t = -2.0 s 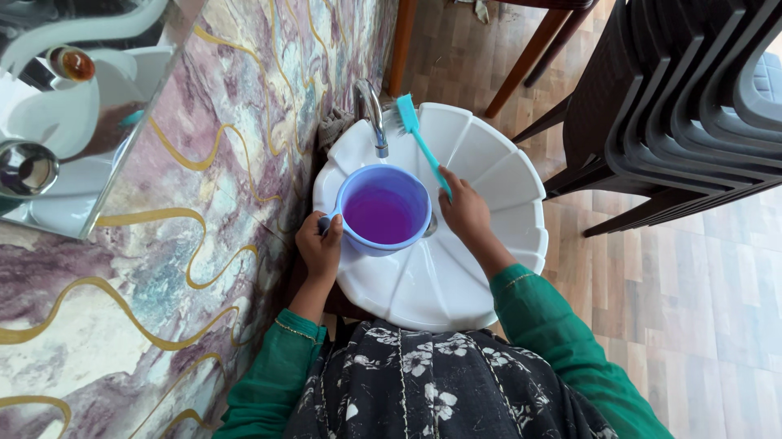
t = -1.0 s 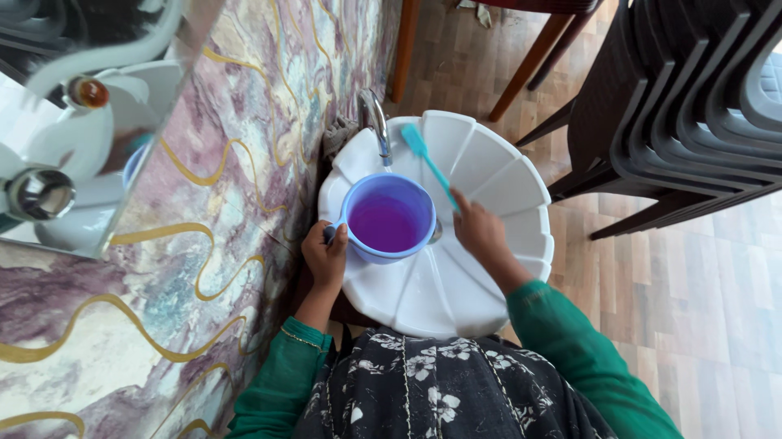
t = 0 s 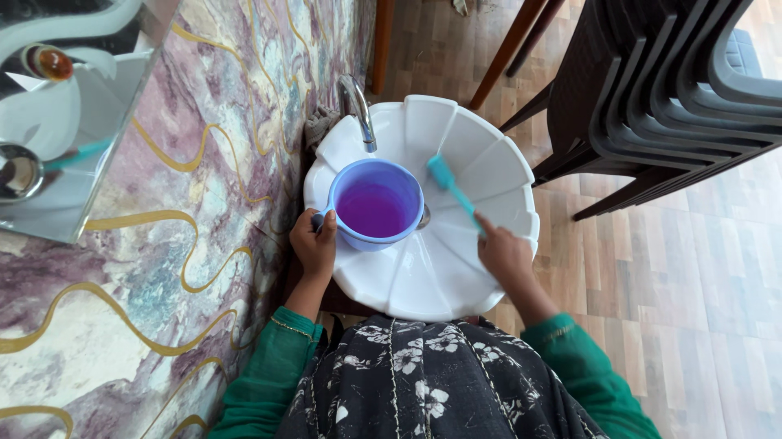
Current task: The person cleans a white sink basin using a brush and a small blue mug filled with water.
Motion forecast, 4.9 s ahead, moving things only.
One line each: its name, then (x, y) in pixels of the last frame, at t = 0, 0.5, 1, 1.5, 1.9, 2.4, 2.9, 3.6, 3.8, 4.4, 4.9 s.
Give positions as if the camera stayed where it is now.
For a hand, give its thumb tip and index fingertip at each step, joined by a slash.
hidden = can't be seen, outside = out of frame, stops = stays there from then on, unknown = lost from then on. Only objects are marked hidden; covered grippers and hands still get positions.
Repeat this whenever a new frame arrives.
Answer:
turquoise scrub brush: (458, 195) (464, 205) (468, 221) (483, 222) (461, 207) (474, 200) (477, 186) (475, 159) (457, 211) (452, 240) (449, 223)
right hand: (480, 237)/(477, 212) (484, 248)/(481, 221) (491, 264)/(489, 237) (504, 269)/(502, 242) (484, 245)/(480, 221) (494, 240)/(492, 216) (498, 225)/(494, 201) (492, 204)/(490, 177) (482, 245)/(476, 221) (483, 268)/(474, 245) (474, 259)/(467, 237)

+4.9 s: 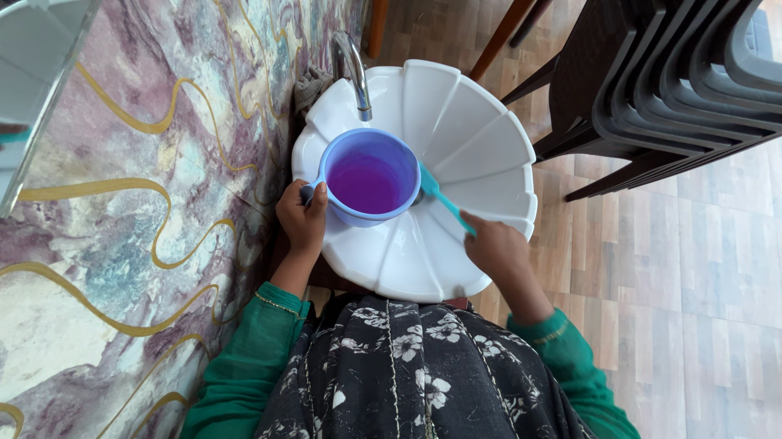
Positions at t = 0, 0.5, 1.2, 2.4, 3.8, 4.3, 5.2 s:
turquoise scrub brush: (445, 201) (436, 213) (440, 207) (452, 206) (498, 191) (499, 178) (477, 185)
right hand: (469, 240)/(462, 217) (460, 236)/(454, 216) (458, 231)/(455, 209) (461, 237)/(464, 208) (493, 223)/(503, 218) (495, 211)/(505, 206) (479, 217)/(488, 211)

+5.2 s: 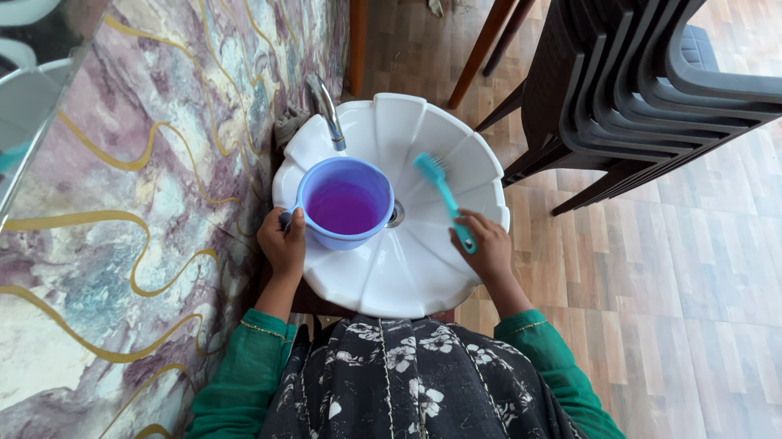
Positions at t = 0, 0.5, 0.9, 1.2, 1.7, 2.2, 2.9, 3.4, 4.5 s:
turquoise scrub brush: (447, 200) (459, 198) (467, 196) (443, 226) (429, 235) (432, 237) (495, 232) (503, 236) (497, 255)
right hand: (452, 230)/(459, 223) (455, 232)/(458, 225) (457, 233)/(460, 226) (456, 245)/(461, 235) (438, 256)/(445, 247) (431, 259)/(441, 251) (497, 251)/(507, 239) (514, 252)/(520, 243) (501, 268)/(511, 261)

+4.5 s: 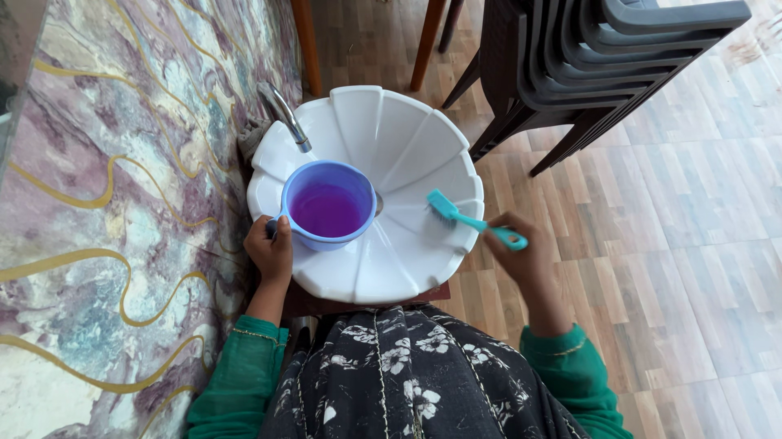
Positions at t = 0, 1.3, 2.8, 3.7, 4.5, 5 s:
turquoise scrub brush: (477, 223) (432, 237) (453, 239) (409, 227) (438, 235) (448, 245)
right hand: (482, 235)/(490, 227) (443, 255)/(446, 243) (453, 250)/(461, 243) (409, 247)/(413, 239) (447, 238)/(453, 233) (456, 244)/(464, 237)

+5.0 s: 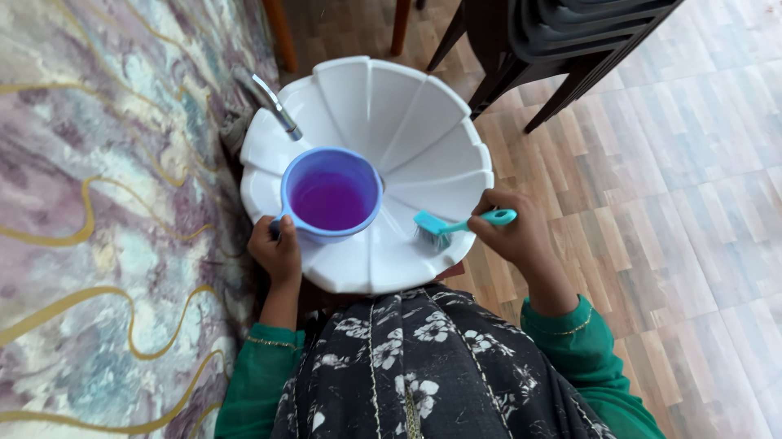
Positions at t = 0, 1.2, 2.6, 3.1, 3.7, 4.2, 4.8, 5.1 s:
turquoise scrub brush: (463, 224) (438, 219) (451, 209) (418, 209) (449, 183) (448, 177) (435, 160) (436, 156)
left hand: (286, 215)/(283, 234) (288, 213)/(285, 235) (270, 227)/(277, 238) stops
right hand: (471, 223)/(479, 214) (441, 219)/(447, 210) (459, 218)/(463, 206) (430, 227)/(436, 216) (450, 209)/(452, 190) (456, 196)/(461, 191) (426, 198)/(431, 192) (434, 192)/(439, 185)

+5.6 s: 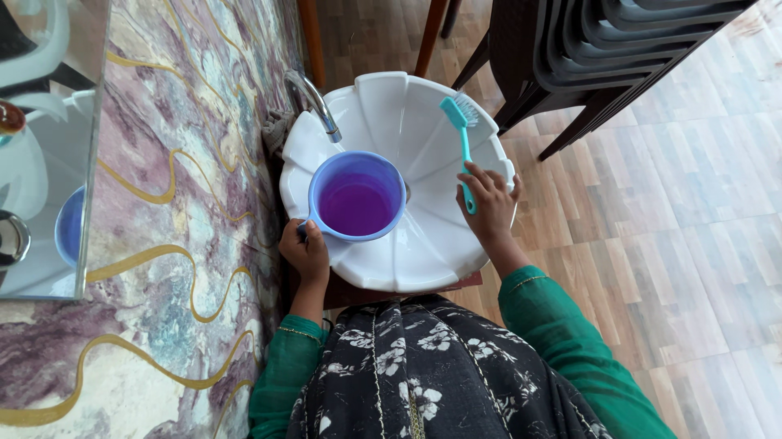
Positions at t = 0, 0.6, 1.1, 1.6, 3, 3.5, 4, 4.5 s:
turquoise scrub brush: (466, 152) (439, 175) (479, 146) (472, 177) (473, 172) (480, 169) (483, 181) (490, 185)
right hand: (461, 190)/(461, 181) (451, 204)/(450, 197) (476, 179)/(478, 174) (469, 205)/(471, 201) (468, 205)/(470, 195) (474, 200)/(477, 192) (483, 205)/(485, 197) (496, 195)/(499, 186)

